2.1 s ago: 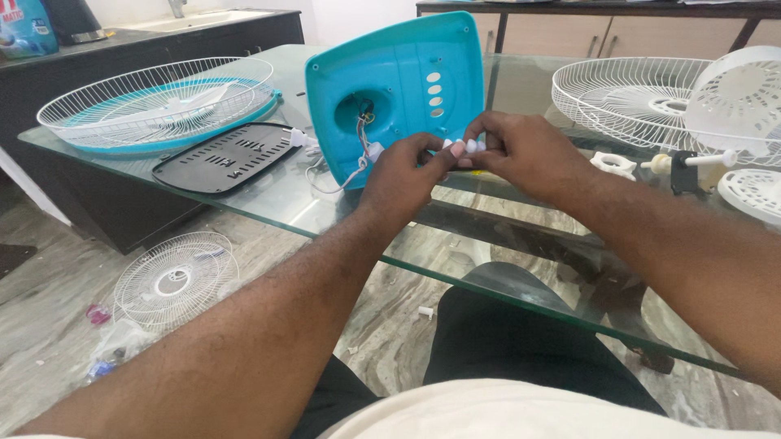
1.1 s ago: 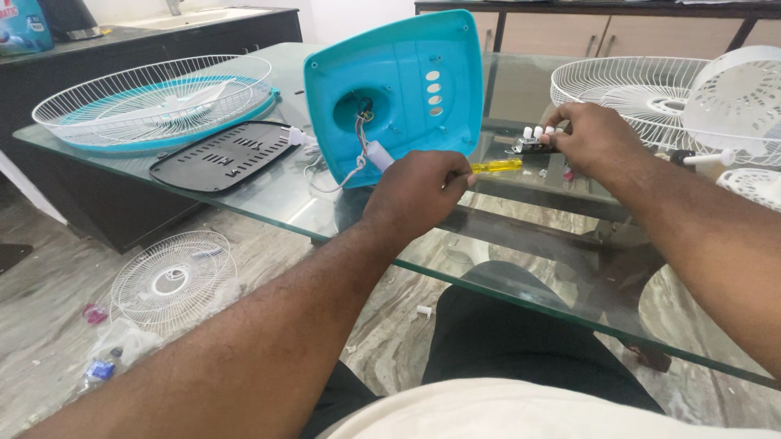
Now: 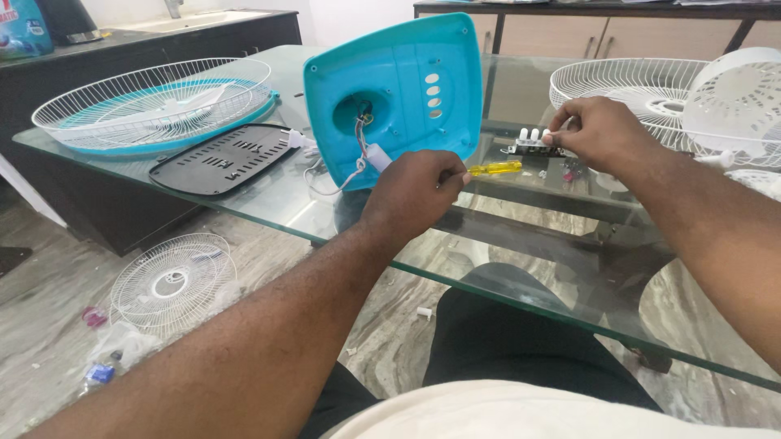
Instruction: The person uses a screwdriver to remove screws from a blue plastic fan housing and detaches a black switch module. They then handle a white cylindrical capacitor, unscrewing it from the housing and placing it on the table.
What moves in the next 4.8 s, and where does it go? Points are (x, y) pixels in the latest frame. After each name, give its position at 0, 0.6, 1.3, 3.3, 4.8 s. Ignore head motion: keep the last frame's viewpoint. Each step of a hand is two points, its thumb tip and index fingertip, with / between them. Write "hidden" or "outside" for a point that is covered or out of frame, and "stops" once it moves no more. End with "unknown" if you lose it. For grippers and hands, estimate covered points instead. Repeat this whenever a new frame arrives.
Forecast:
black switch module with white buttons: (538, 144) (533, 127) (536, 140) stops
left hand: (467, 179)/(462, 178) (467, 178)/(462, 178) (468, 181)/(463, 180) (403, 141)/(406, 149) (391, 169)/(392, 139)

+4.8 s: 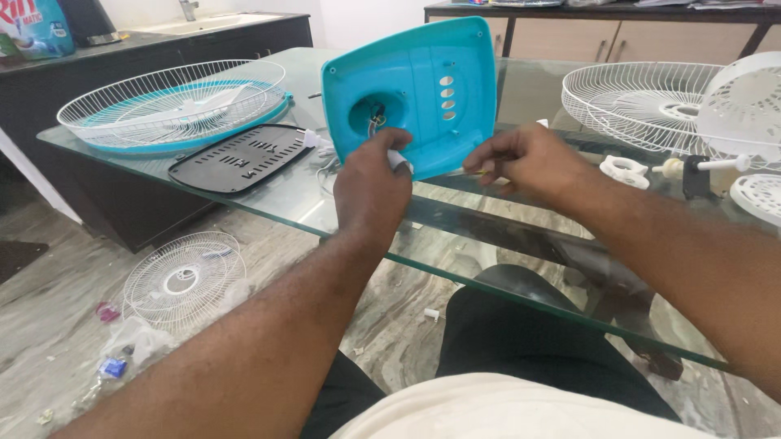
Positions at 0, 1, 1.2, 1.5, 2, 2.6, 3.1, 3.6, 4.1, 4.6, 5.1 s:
white cylindrical capacitor: (399, 161) (406, 168) (406, 168) (400, 154) (395, 152) (395, 168) (397, 165) (399, 158) (398, 151) (398, 150) (406, 146)
yellow-handled screwdriver: (493, 171) (458, 148) (454, 152) (454, 149) (456, 150) (461, 156) (455, 163) (449, 168) (444, 162) (451, 160) (444, 152)
left hand: (401, 167)/(403, 137) (397, 179)/(402, 152) (405, 177)/(403, 159) (415, 156)/(400, 138) (416, 155)/(403, 141) (404, 183)/(411, 151) (408, 180)/(411, 133) (424, 177)/(411, 123) (426, 168)/(401, 121) (426, 169)/(393, 115) (433, 167)/(400, 123)
right hand: (484, 167)/(473, 167) (475, 158)/(472, 162) (470, 162)/(469, 168) (472, 160)/(469, 165) (469, 161)/(467, 150) (479, 155)/(472, 152) (471, 158)/(465, 159) (465, 156)/(465, 179) (460, 162)/(462, 175) (458, 170)/(461, 160) (467, 152)/(464, 166)

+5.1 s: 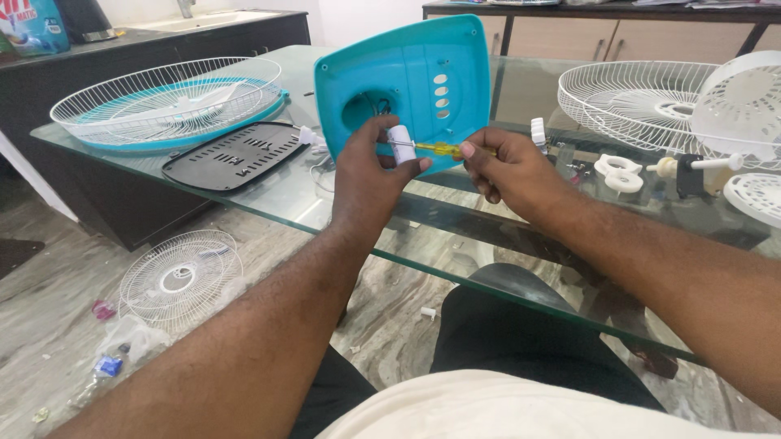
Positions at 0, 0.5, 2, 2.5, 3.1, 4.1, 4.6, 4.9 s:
white cylindrical capacitor: (402, 144) (405, 149) (399, 155) (405, 158) (409, 165) (400, 154) (384, 139) (395, 147)
yellow-handled screwdriver: (439, 149) (449, 147) (437, 153) (442, 152) (434, 130) (489, 162) (472, 165) (459, 180)
left hand: (428, 165)/(395, 120) (432, 166)/(408, 129) (427, 163)/(401, 152) (426, 178)/(411, 143) (437, 184)/(411, 152) (423, 176)/(403, 132) (409, 129)/(392, 136) (424, 152)/(388, 135)
right hand: (462, 149)/(460, 163) (467, 144)/(463, 153) (451, 163)/(440, 161) (475, 136)/(460, 138) (443, 104)/(439, 96) (489, 125)/(490, 131) (478, 132)/(479, 137) (463, 149)/(465, 153)

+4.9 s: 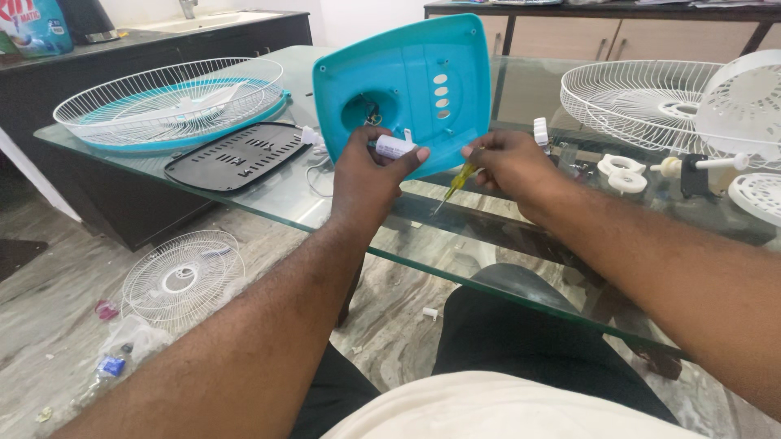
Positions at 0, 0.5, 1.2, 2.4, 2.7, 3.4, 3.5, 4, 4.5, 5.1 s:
white cylindrical capacitor: (395, 148) (393, 145) (400, 150) (398, 149) (399, 147) (392, 141) (398, 139) (371, 114) (396, 129) (402, 126)
yellow-handled screwdriver: (460, 180) (459, 186) hidden hidden hidden hidden hidden (448, 191) stops
left hand: (425, 153)/(389, 135) (419, 149)/(385, 131) (426, 156)/(394, 138) (426, 152)/(393, 135) (423, 155)/(389, 132) (414, 139)/(390, 138) (410, 140)/(391, 135) (376, 126)/(363, 120) (392, 136)/(375, 122) (396, 136)/(383, 125)
right hand: (463, 150)/(466, 154) (467, 166)/(469, 167) (436, 184)/(436, 179) (426, 182)/(421, 137) (428, 183)/(420, 135) (424, 187)/(415, 124) (424, 185)/(418, 122) (427, 179)/(426, 124) (430, 179)/(428, 130) (418, 124)/(410, 126)

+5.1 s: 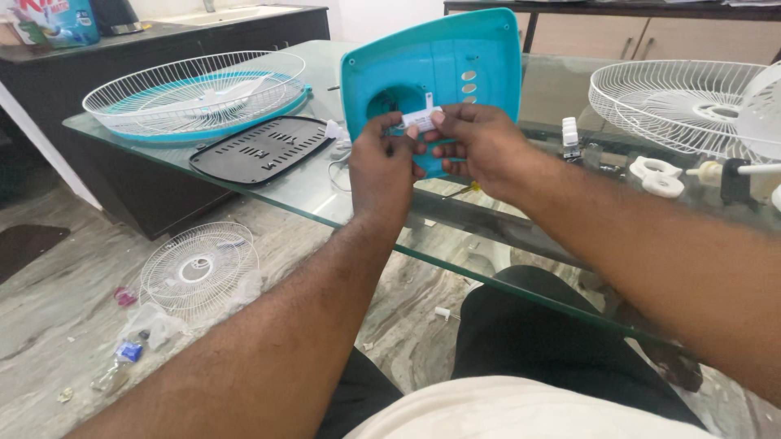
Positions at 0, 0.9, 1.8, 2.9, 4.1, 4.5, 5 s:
white cylindrical capacitor: (422, 119) (426, 129) (426, 131) (422, 132) (408, 140) (412, 146) (417, 154)
left hand: (416, 130)/(403, 119) (259, 140)/(261, 136) (276, 162)/(258, 163) (434, 154)/(422, 117) (423, 150)/(413, 128) (425, 155)/(422, 146) (426, 155)/(421, 142)
right hand: (439, 118)/(429, 120) (439, 130)/(432, 127) (440, 135)/(436, 128) (433, 136)/(430, 128) (426, 155)/(424, 142) (427, 161)/(433, 157) (445, 144)/(448, 142)

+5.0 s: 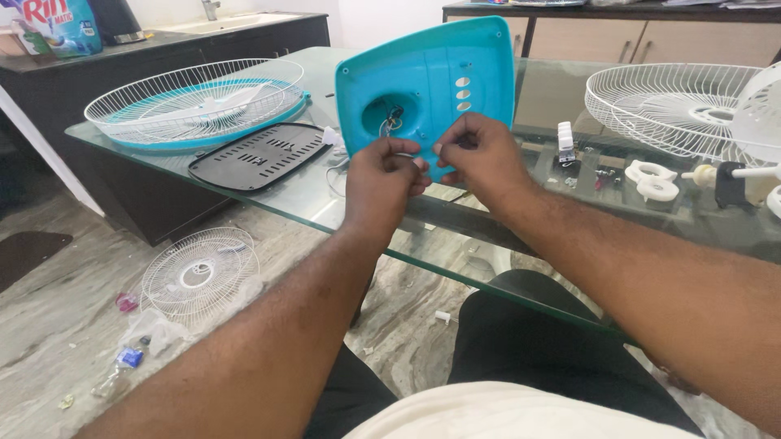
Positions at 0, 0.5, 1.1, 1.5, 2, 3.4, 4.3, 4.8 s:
white cylindrical capacitor: (412, 162) (417, 169) (419, 170) (400, 122) (409, 124) (411, 114) stops
left hand: (421, 162)/(417, 149) (395, 175)/(418, 140) (396, 177)/(407, 156) (404, 130)/(393, 114) (412, 129)/(404, 116) (427, 116)/(419, 83) stops
right hand: (440, 151)/(443, 149) (447, 147)/(452, 142) (445, 153)/(450, 145) (445, 144)/(452, 138) (440, 144)/(448, 133) (436, 106)/(440, 103) (422, 96)/(424, 97) (423, 97)/(430, 95)

